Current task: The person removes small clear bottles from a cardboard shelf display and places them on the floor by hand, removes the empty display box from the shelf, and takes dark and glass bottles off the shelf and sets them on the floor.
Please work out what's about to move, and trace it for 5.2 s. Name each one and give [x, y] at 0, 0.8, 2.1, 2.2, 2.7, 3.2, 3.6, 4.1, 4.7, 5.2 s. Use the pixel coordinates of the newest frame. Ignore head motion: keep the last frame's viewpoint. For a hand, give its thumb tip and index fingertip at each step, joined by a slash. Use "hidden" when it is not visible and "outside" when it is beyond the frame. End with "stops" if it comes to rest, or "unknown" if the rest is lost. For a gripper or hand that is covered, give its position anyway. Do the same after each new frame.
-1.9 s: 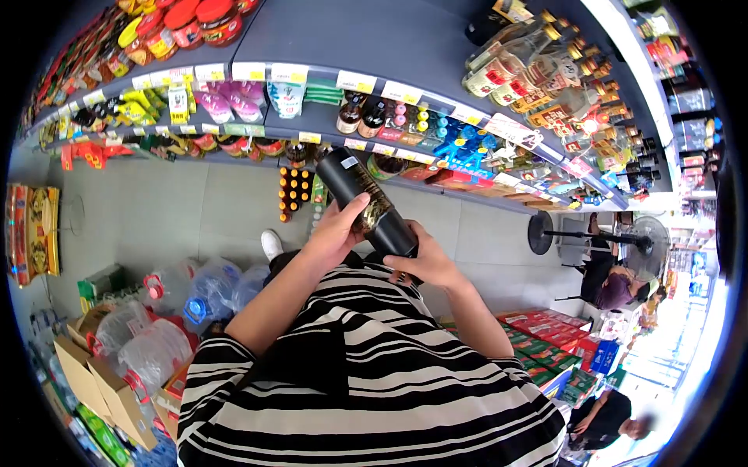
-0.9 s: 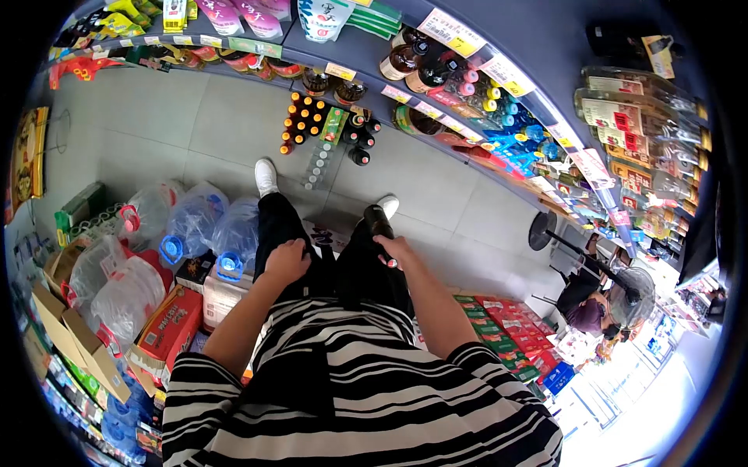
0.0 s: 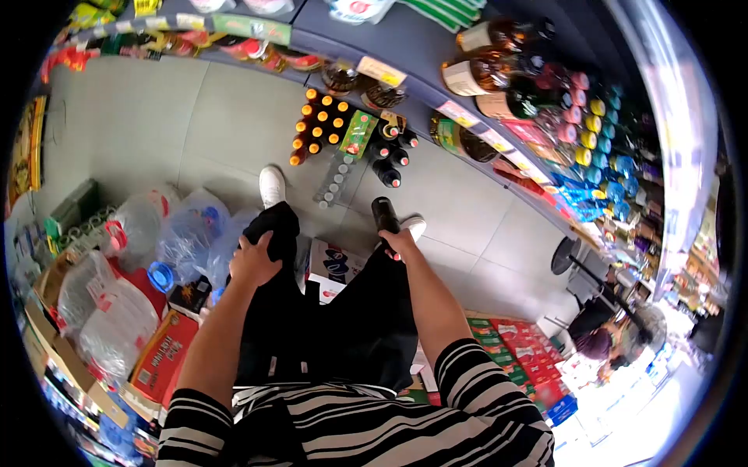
black wine bottle with gold lettering: [387, 221] [374, 203] [377, 189] stops
left hand: [278, 264]/[268, 232] [270, 245]/[261, 223] [281, 252]/[271, 233] [282, 254]/[272, 234] [283, 256]/[274, 238] [288, 262]/[278, 248] [285, 275]/[281, 264] [309, 302]/[304, 284] [340, 337]/[328, 317] [351, 348]/[337, 326]
right hand: [381, 234]/[390, 241] [368, 213]/[380, 217] [377, 196]/[379, 198] [377, 196]/[379, 196] [380, 192]/[384, 195] [395, 218]/[400, 220] [404, 259]/[401, 258] [473, 265]/[467, 262] [447, 268]/[448, 264] [462, 301]/[457, 298]

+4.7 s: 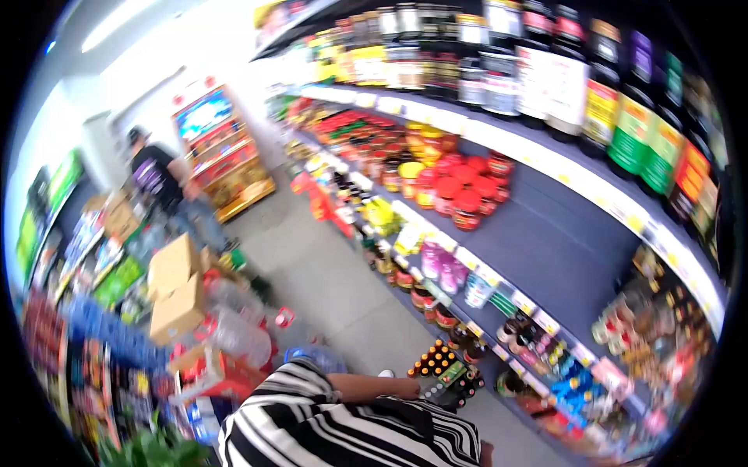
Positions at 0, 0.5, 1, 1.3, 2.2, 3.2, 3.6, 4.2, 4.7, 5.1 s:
left hand: [415, 399]/[412, 395] [423, 393]/[420, 389] [433, 390]/[430, 386] [440, 391]/[440, 388] [426, 397]/[423, 394] [386, 387]/[381, 386] [390, 387]/[385, 384] [386, 384]/[384, 382] [384, 384]/[383, 382] [434, 365]/[436, 368]
right hand: [472, 447]/[473, 446] [474, 439]/[472, 442] [467, 417]/[462, 423] [460, 416]/[461, 420] [457, 423]/[457, 430] [458, 462]/[456, 465] [543, 416]/[539, 421] [636, 297]/[651, 304] [638, 287]/[644, 299] [635, 289]/[644, 300]

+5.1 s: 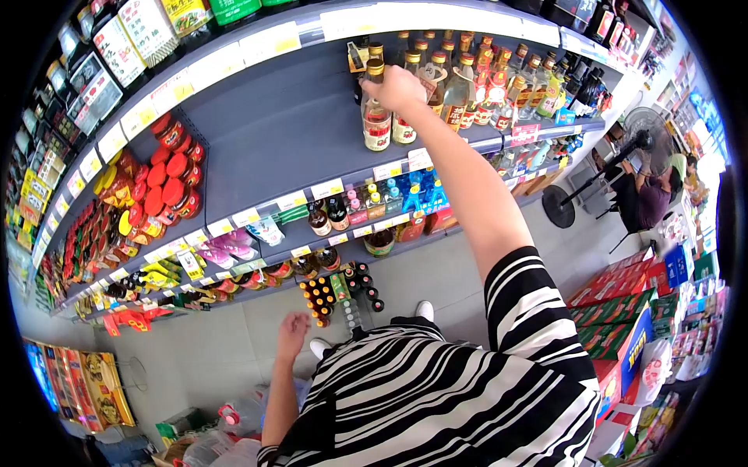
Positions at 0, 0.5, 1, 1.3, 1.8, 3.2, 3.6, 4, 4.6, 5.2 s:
clear glass bottle with gold cap and red-white label: [375, 113] [410, 185] [455, 300] [461, 316] [439, 300] [412, 291] [421, 282] [413, 288] [414, 283] [394, 279]
left hand: [302, 319]/[306, 318] [317, 416]/[337, 396] [330, 415]/[361, 412] [344, 370]/[380, 360] [318, 366]/[318, 365] [298, 346]/[298, 349] [338, 337]/[340, 336] [326, 344]/[323, 346] [350, 338]/[348, 338] [338, 335]/[330, 329]
right hand: [364, 85]/[386, 83] [410, 160]/[421, 161] [454, 291]/[465, 292] [465, 304]/[473, 307] [445, 294]/[450, 293] [416, 287]/[421, 283] [419, 279]/[424, 274] [414, 284]/[419, 280] [414, 281]/[420, 276] [394, 279]/[398, 274]

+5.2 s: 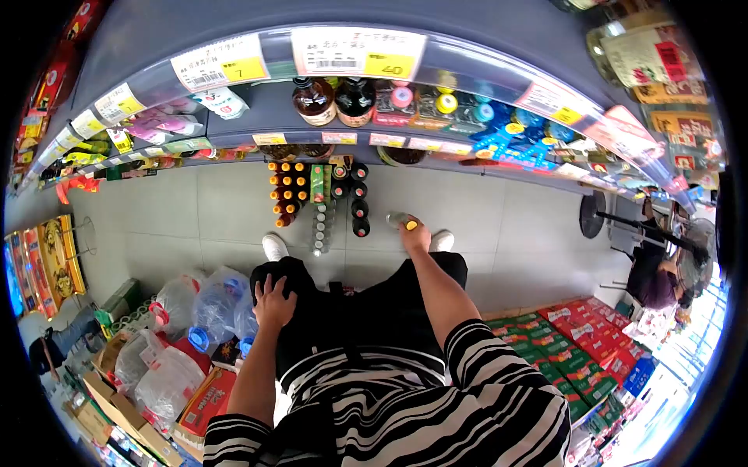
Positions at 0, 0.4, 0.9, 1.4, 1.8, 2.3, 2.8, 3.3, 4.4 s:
clear glass bottle with gold cap and red-white label: [400, 221] [387, 192] [383, 176] stops
clear glass bottle with gold cap and red-white label: outside outside outside outside outside outside outside outside [649, 216]
left hand: [292, 295]/[283, 277] [289, 280]/[279, 266] [287, 272]/[278, 258] [291, 271]/[281, 256] [292, 273]/[284, 260] [310, 306]/[304, 295] [314, 287]/[311, 280] [313, 288]/[311, 282] [315, 305]/[316, 301]
right hand: [401, 224]/[409, 217] [385, 193]/[393, 191] [379, 178]/[386, 173] [374, 174]/[382, 173] [376, 182]/[392, 172] [413, 257]/[412, 257] unknown

